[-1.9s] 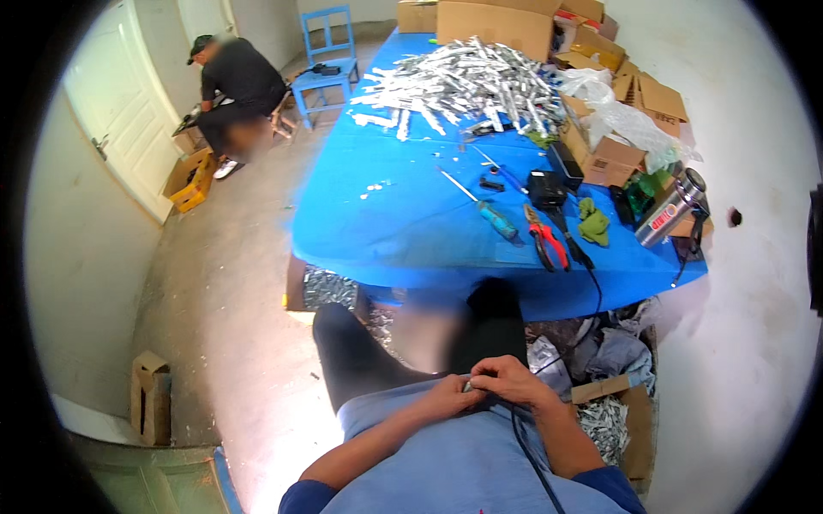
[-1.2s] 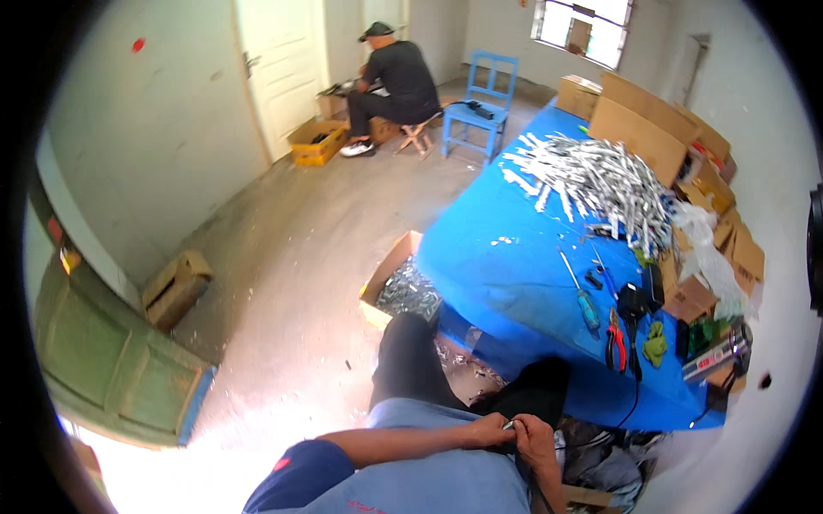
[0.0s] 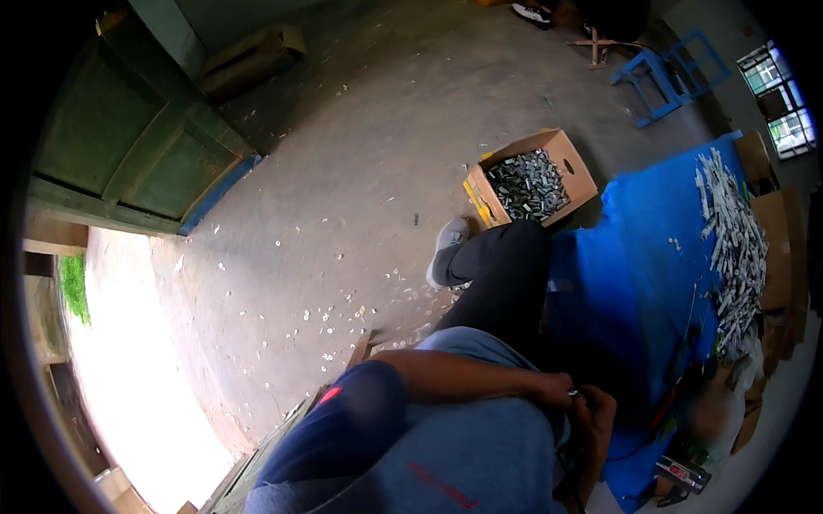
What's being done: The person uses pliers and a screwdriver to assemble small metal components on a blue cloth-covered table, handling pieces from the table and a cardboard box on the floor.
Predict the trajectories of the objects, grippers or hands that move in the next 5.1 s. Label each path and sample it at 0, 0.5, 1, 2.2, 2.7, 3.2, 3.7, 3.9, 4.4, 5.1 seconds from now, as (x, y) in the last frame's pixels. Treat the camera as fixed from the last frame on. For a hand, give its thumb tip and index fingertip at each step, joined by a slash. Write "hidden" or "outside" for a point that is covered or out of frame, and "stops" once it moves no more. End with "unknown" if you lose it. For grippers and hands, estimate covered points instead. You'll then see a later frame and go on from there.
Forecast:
red and black pliers: (667, 400) (667, 400) (667, 400) (667, 400) (667, 400) (667, 400) (667, 400) (667, 400) (665, 394) (609, 442)
small silver metal component: (572, 393) (574, 381) (572, 381) (555, 390) (557, 390) (557, 396) (564, 390) (567, 386) (573, 379) (572, 370)
left hand: (573, 406)/(559, 409) (578, 393)/(568, 393) (576, 393)/(564, 392) (552, 395)/(545, 391) (555, 397)/(547, 387) (554, 406)/(548, 398) (570, 403)/(552, 400) (572, 399)/(555, 395) (580, 390)/(565, 389) (581, 380)/(564, 380)
right hand: (579, 399)/(578, 391) (581, 384)/(578, 377) (576, 384)/(576, 377) (565, 400)/(562, 396) (569, 404)/(568, 396) (566, 405)/(562, 404) (646, 423)/(663, 426) (645, 409)/(664, 412) (652, 399)/(655, 409) (602, 463)/(584, 433)

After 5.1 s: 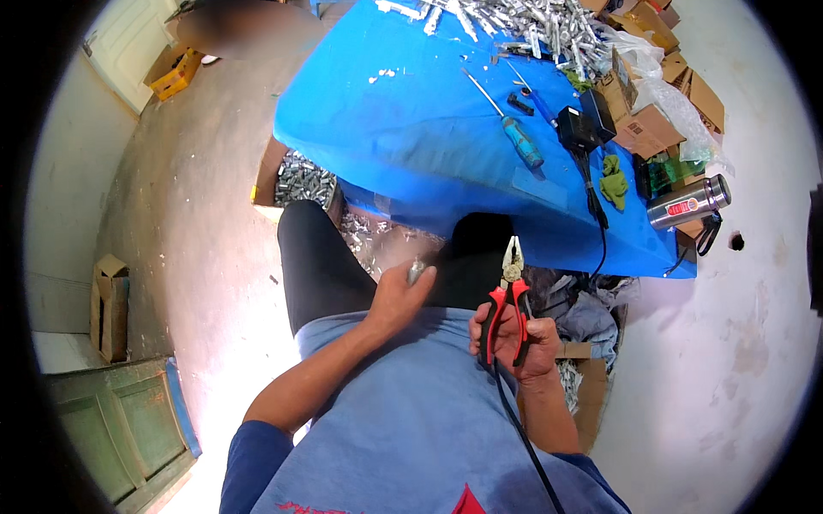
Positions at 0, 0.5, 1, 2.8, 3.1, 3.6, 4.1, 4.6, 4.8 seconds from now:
red and black pliers: (509, 298) (480, 314) (462, 313) stops
small silver metal component: (415, 271) (414, 279) (412, 282) (420, 284) stops
left hand: (432, 270)/(424, 283) (431, 279)/(420, 283) (427, 280)/(413, 289) (427, 292)/(415, 286) stops
right hand: (535, 320)/(479, 313) (488, 349)/(463, 331) (484, 341)/(469, 338) (471, 333)/(468, 337) (471, 336)/(469, 339) (480, 337)/(466, 336) (482, 332)/(467, 336) (477, 332)/(468, 336) (474, 342)/(468, 340)

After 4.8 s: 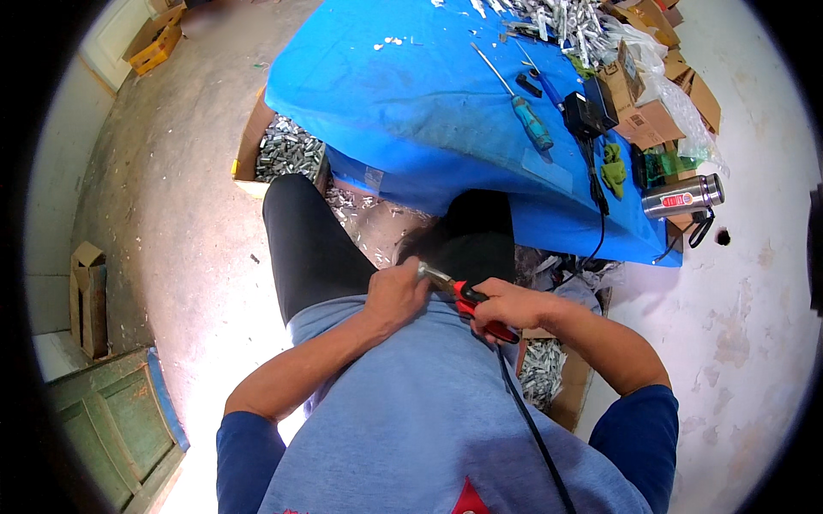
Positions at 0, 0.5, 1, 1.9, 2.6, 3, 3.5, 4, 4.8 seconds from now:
red and black pliers: (465, 296) (456, 279) (470, 290) (462, 292) (452, 286) (458, 268) (466, 282) (466, 291) (452, 289)
left hand: (428, 279)/(415, 273) (421, 268)/(412, 269) (432, 270)/(420, 276) (426, 276)/(419, 275) (422, 274)/(416, 273) (424, 283)/(416, 288) (428, 280)/(419, 288) (427, 278)/(419, 286) (429, 283)/(429, 282)
right hand: (480, 325)/(471, 323) (469, 300)/(472, 265) (483, 320)/(471, 313) (475, 323)/(480, 322) (472, 309)/(470, 282) (470, 289)/(470, 254) (478, 315)/(458, 299) (478, 321)/(464, 300) (468, 317)/(469, 268)

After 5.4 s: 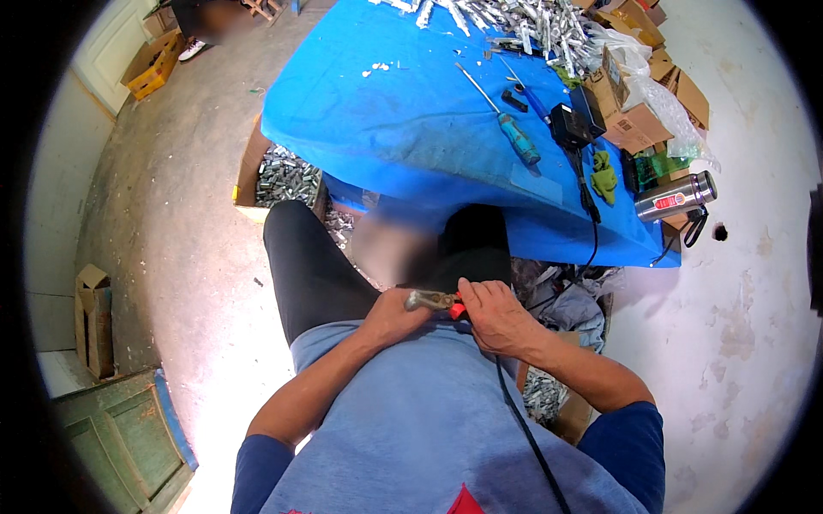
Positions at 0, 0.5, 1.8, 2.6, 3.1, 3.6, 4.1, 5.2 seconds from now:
red and black pliers: (458, 306) (467, 308) (562, 172) stops
small silver metal component: (413, 301) (419, 310) (435, 305) (431, 315) (431, 311) (428, 298) (344, 223) hidden
left hand: (429, 307)/(436, 304) (434, 320)/(428, 319) (453, 313)/(439, 318) (448, 323)/(444, 317) (450, 321)/(438, 326) (446, 308)/(440, 312) (420, 285)/(418, 294) (408, 276)/(397, 288)
right hand: (478, 319)/(467, 282) (489, 309)/(472, 279) (556, 175)/(568, 181) (442, 310)/(439, 308) (459, 278)/(452, 268) (434, 290)/(435, 286) (355, 228)/(354, 220) unknown

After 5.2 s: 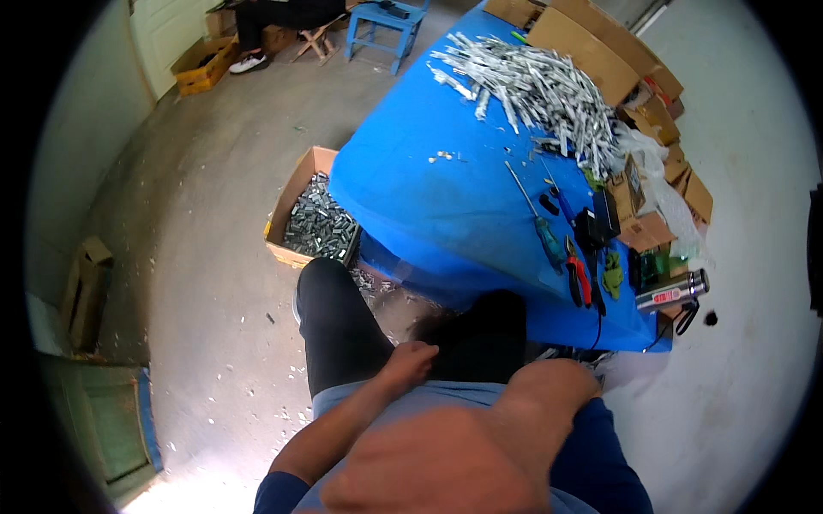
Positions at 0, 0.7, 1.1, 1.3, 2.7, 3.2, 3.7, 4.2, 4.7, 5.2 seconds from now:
long white and silver strip: (509, 112) (509, 112) (509, 112) (509, 112) (525, 149) (500, 315) (478, 338) (483, 355) (478, 357) (464, 361)
left hand: (437, 348)/(425, 357) (431, 352)/(424, 361) (431, 352)/(425, 360) (428, 352)/(420, 359) (422, 344)/(417, 354) (435, 343)/(431, 363) (467, 362)/(462, 350) (467, 374)/(456, 365) (467, 379)/(454, 380) (465, 379)/(453, 384)
right hand: outside (566, 508)/(617, 460) (515, 201)/(514, 197) (523, 166)/(520, 165) (531, 169)/(512, 176) (496, 343)/(470, 329) (468, 368)/(456, 345) (505, 338)/(491, 334) (488, 350)/(488, 328) (479, 364)/(483, 342)

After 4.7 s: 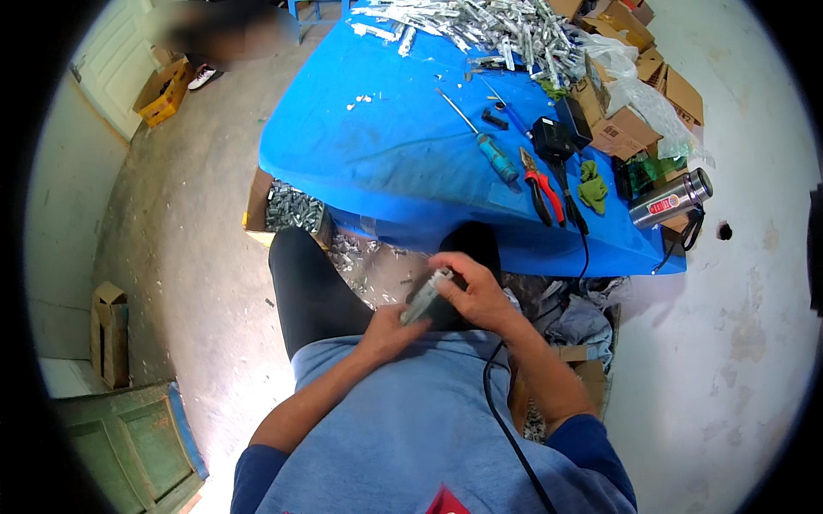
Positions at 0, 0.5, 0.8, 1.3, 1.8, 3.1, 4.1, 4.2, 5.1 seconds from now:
long white and silver strip: (424, 297) (416, 304) (419, 312) (411, 313) (386, 293) (377, 287) (419, 293) (419, 293) (425, 288)
left hand: (428, 323)/(420, 326) (431, 323)/(421, 331) (433, 329)/(425, 333) (426, 332)/(419, 334) (407, 304)/(392, 315) (398, 295)/(388, 312) (430, 310)/(413, 324) (431, 309)/(414, 325) (422, 303)/(418, 324)
right hand: (435, 287)/(434, 263) (439, 305)/(436, 280) (442, 317)/(442, 291) (423, 321)/(426, 291) (406, 289)/(414, 256) (394, 255)/(392, 261) (425, 274)/(411, 272) (427, 274)/(413, 271) (433, 274)/(427, 262)

